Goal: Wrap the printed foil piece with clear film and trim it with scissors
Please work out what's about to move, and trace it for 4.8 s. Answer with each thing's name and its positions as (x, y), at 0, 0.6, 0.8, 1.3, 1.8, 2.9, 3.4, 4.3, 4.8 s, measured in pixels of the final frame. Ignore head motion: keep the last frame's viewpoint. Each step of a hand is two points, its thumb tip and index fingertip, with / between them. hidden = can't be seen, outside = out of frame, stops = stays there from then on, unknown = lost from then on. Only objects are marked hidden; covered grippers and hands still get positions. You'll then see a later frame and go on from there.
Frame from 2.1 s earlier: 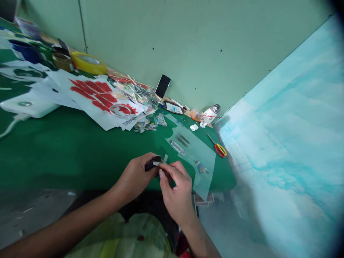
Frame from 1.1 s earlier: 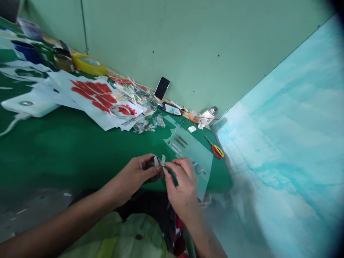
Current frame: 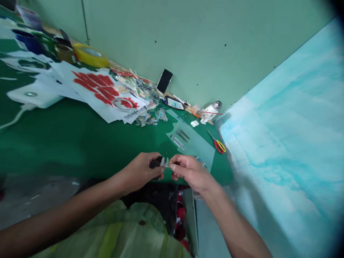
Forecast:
printed foil piece with clear film: (157, 163) (157, 168) (156, 164) (161, 138) (164, 133) (165, 148) (161, 149) (166, 148) (170, 155)
red and yellow scissors: (217, 143) (217, 143) (217, 143) (216, 141) (219, 143) (204, 175) (202, 176) (207, 150) (202, 151)
left hand: (167, 168)/(162, 175) (170, 168)/(163, 174) (170, 163)/(163, 169) (172, 137)/(168, 141) (173, 132)/(170, 134) (179, 141)/(174, 148) (177, 140)/(170, 151) (179, 150)/(173, 158) (174, 154)/(174, 159)
right hand: (169, 167)/(172, 169) (175, 159)/(173, 160) (187, 150)/(187, 153) (218, 145)/(220, 143) (221, 145)/(219, 140) (192, 173)/(194, 158) (194, 173)/(196, 159) (186, 151)/(193, 139) (185, 152)/(189, 141)

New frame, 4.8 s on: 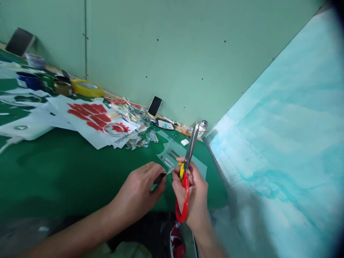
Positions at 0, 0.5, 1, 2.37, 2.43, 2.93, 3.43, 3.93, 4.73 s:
printed foil piece with clear film: (160, 178) (158, 178) (160, 179) (150, 186) (150, 187) (151, 189) (150, 186) (154, 188) (155, 199)
red and yellow scissors: (185, 172) (187, 174) (179, 175) (166, 179) (166, 180) (169, 180) (171, 181) (174, 179) (169, 184)
left hand: (163, 177)/(163, 182) (168, 176)/(164, 183) (168, 170)/(166, 174) (162, 167)/(157, 172) (162, 167)/(157, 172) (162, 170)/(156, 175) (158, 165)/(154, 169) (163, 170)/(158, 174) (163, 178)/(157, 182)
right hand: (174, 174)/(177, 162) (173, 175)/(178, 163) (169, 176)/(171, 163) (162, 181)/(163, 167) (162, 181)/(163, 167) unknown

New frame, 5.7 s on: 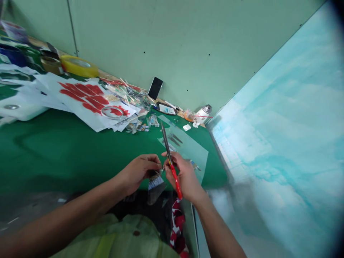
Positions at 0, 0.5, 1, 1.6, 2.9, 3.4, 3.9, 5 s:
printed foil piece with clear film: (156, 183) (161, 179) (157, 187) (148, 188) (157, 191) (159, 195) (161, 195) (156, 197)
red and yellow scissors: (171, 164) (172, 167) (181, 177) (190, 187) (204, 199) (203, 203) (202, 202) (208, 204)
left hand: (165, 167)/(159, 168) (169, 163)/(163, 166) (170, 170)/(163, 175) (164, 167)/(157, 169) (174, 171)/(169, 175) (175, 169)/(169, 174) (176, 170)/(169, 174) (175, 175)/(169, 179)

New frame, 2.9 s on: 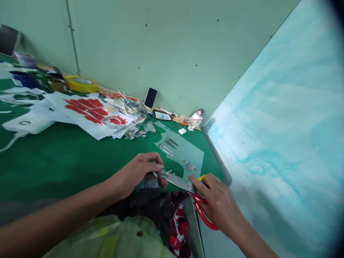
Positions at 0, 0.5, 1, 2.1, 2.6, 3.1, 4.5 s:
red and yellow scissors: (196, 191) (194, 195) (194, 195) (199, 195) (201, 194) (202, 194) (198, 199)
right hand: (199, 192)/(190, 178) (194, 196)/(187, 181) (197, 197)/(189, 181) (204, 193)/(193, 180) (204, 192)/(195, 180) (209, 191)/(195, 179) (202, 196)/(193, 184)

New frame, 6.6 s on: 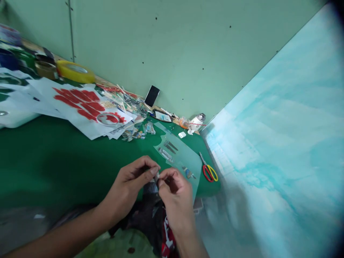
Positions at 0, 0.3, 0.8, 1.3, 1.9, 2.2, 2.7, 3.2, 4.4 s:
printed foil piece with clear film: (152, 186) (155, 186) (153, 188) (152, 187) (152, 187) (153, 191) (150, 194) (146, 194) (153, 190)
right hand: (160, 182)/(160, 181) (164, 177)/(163, 179) (161, 178)/(160, 178) (160, 177)/(159, 178) (160, 176)/(158, 177) (163, 175)/(160, 176) (159, 183)/(158, 185) (159, 189)/(156, 190) (163, 183)/(162, 188)

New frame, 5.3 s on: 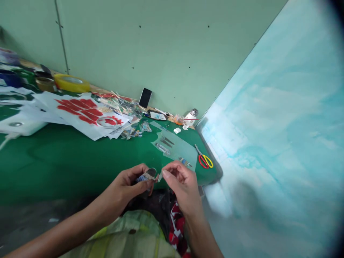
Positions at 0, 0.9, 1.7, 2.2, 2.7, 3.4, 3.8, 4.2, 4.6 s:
printed foil piece with clear film: (147, 177) (157, 179) (156, 156) (155, 146) (156, 152) (161, 163) (162, 165) stops
red and yellow scissors: (203, 158) (203, 158) (202, 157) (213, 163) (210, 169) (203, 188) (201, 191) stops
left hand: (154, 180)/(149, 185) (163, 188)/(161, 189) unknown
right hand: (165, 172)/(162, 173) (173, 173)/(173, 177) (205, 161)/(206, 155) (209, 160)/(208, 155) unknown

